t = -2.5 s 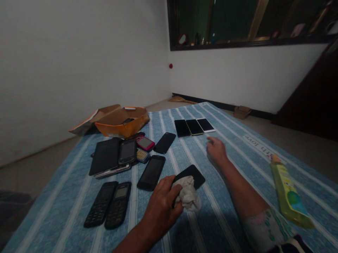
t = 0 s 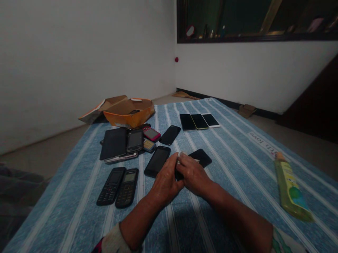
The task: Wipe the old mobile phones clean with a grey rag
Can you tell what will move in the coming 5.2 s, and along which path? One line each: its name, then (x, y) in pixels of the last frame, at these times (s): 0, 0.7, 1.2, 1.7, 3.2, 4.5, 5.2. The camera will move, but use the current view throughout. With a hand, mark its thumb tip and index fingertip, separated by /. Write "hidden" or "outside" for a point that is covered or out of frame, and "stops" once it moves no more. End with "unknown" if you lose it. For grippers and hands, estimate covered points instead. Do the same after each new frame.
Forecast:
black smartphone: (194, 160) (189, 166) (193, 161) (189, 166) (194, 161) stops
grey rag: (181, 160) (200, 155) (189, 162) (196, 157) (181, 165) (183, 169) (182, 170)
left hand: (183, 178)/(180, 153) (183, 180)/(180, 154) (183, 180)/(181, 156) (184, 181)/(185, 159) (181, 179)/(180, 156) (177, 180)/(179, 156) (175, 171)/(177, 156)
right hand: (180, 169)/(173, 167) (203, 160)/(197, 160) (191, 174)/(183, 170) (197, 165)/(190, 162) (182, 167)/(174, 163) (188, 181)/(176, 176) (182, 183)/(174, 184)

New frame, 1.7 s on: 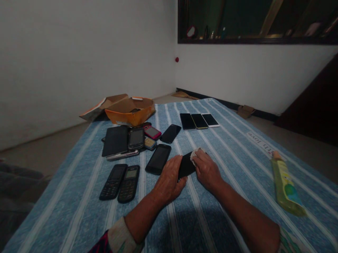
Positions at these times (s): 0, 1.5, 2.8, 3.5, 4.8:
black smartphone: (189, 163) (194, 158) (192, 159) (193, 159) (190, 162)
grey rag: (195, 155) (181, 162) (183, 166) (182, 167) (206, 155)
left hand: (184, 177)/(185, 157) (181, 176)/(181, 154) (177, 177)/(180, 154) (176, 168)/(177, 154) (184, 175)/(180, 154)
right hand: (197, 163)/(189, 160) (182, 164)/(175, 161) (188, 178)/(177, 173) (182, 179)/(174, 181) (209, 158)/(200, 157)

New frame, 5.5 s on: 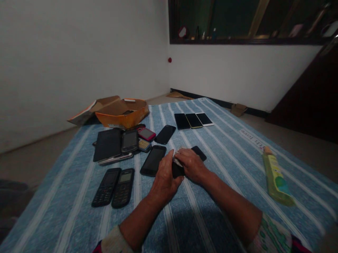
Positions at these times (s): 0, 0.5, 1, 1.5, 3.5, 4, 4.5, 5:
black smartphone: (187, 160) (187, 161) (189, 161) (189, 161) (183, 159) (180, 154) (180, 150) (187, 164)
grey rag: (177, 159) (193, 150) (197, 150) (202, 150) hidden (194, 155) (189, 158) (195, 156)
left hand: (179, 175)/(174, 150) (179, 174)/(179, 151) (179, 173)/(180, 152) (179, 174)/(180, 153) (182, 169)/(176, 151) (181, 166)/(169, 150) (184, 165)/(171, 147) (184, 162)/(171, 147)
right hand: (178, 160)/(173, 161) (195, 149)/(187, 149) unknown

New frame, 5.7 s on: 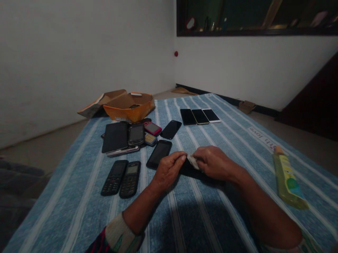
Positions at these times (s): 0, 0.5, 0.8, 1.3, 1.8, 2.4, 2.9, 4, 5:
black smartphone: (192, 170) (187, 163) (189, 163) (193, 159) (196, 158) (193, 159) stops
grey rag: (193, 162) (185, 156) (186, 156) (211, 153) (184, 159) (205, 153) (215, 150) (211, 144) (210, 149)
left hand: (185, 158)/(190, 157) (179, 154)/(182, 155) (180, 156)/(184, 156) (181, 157)/(185, 158) (181, 157)/(186, 157) (181, 156)/(184, 158) (179, 156)/(183, 157) (182, 155)/(183, 161) (183, 158)/(185, 160)
right hand: (199, 162)/(198, 167) (195, 154)/(189, 157) (194, 154)/(191, 158) (212, 151)/(208, 155) (189, 156)/(185, 158) (207, 151)/(202, 155) (216, 150)/(211, 149) (208, 142)/(206, 141) (207, 146)/(205, 146)

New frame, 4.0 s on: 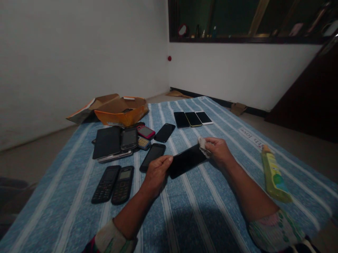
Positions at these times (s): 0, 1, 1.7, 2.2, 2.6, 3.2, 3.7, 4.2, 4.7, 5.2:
grey rag: (203, 146) (203, 151) (188, 160) (176, 168) (186, 162) (180, 164) (195, 151) (186, 157) (189, 152) (196, 144)
left hand: (175, 158)/(176, 164) (176, 161)/(178, 163) (184, 178)/(178, 157) (179, 174)/(172, 153) (183, 177)/(174, 154) (183, 176)/(174, 153) (184, 178)/(176, 156) (189, 172)/(185, 158) (190, 169)/(189, 152) (190, 170)/(189, 153)

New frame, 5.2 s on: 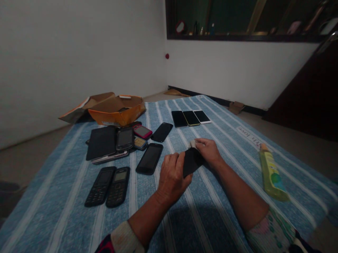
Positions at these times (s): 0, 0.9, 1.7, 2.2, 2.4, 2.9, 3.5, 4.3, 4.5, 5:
black smartphone: (191, 160) (184, 156) (182, 153) (179, 150) (178, 150) (181, 149) (180, 150) (167, 148) (167, 151) (163, 152)
grey rag: (194, 144) (200, 151) (196, 152) (192, 154) (188, 159) (191, 154) (189, 149) (177, 165) (178, 168) (178, 174)
left hand: (187, 171)/(187, 153) (185, 165)/(178, 150) (183, 163)/(170, 148) (182, 160)/(169, 147) (181, 159)/(168, 147) (184, 163)/(174, 147) (180, 151)/(170, 145) (175, 144)/(165, 147) (174, 143)/(164, 147) (165, 139)/(159, 146)
right hand: (194, 143)/(191, 142) (196, 142)/(195, 144) (195, 143)/(194, 143) (191, 146)/(190, 149) (186, 151)/(187, 155) (190, 147)/(190, 152) (189, 147)/(184, 148) (180, 167)/(174, 168) (182, 171)/(176, 173) (184, 176)/(181, 180)

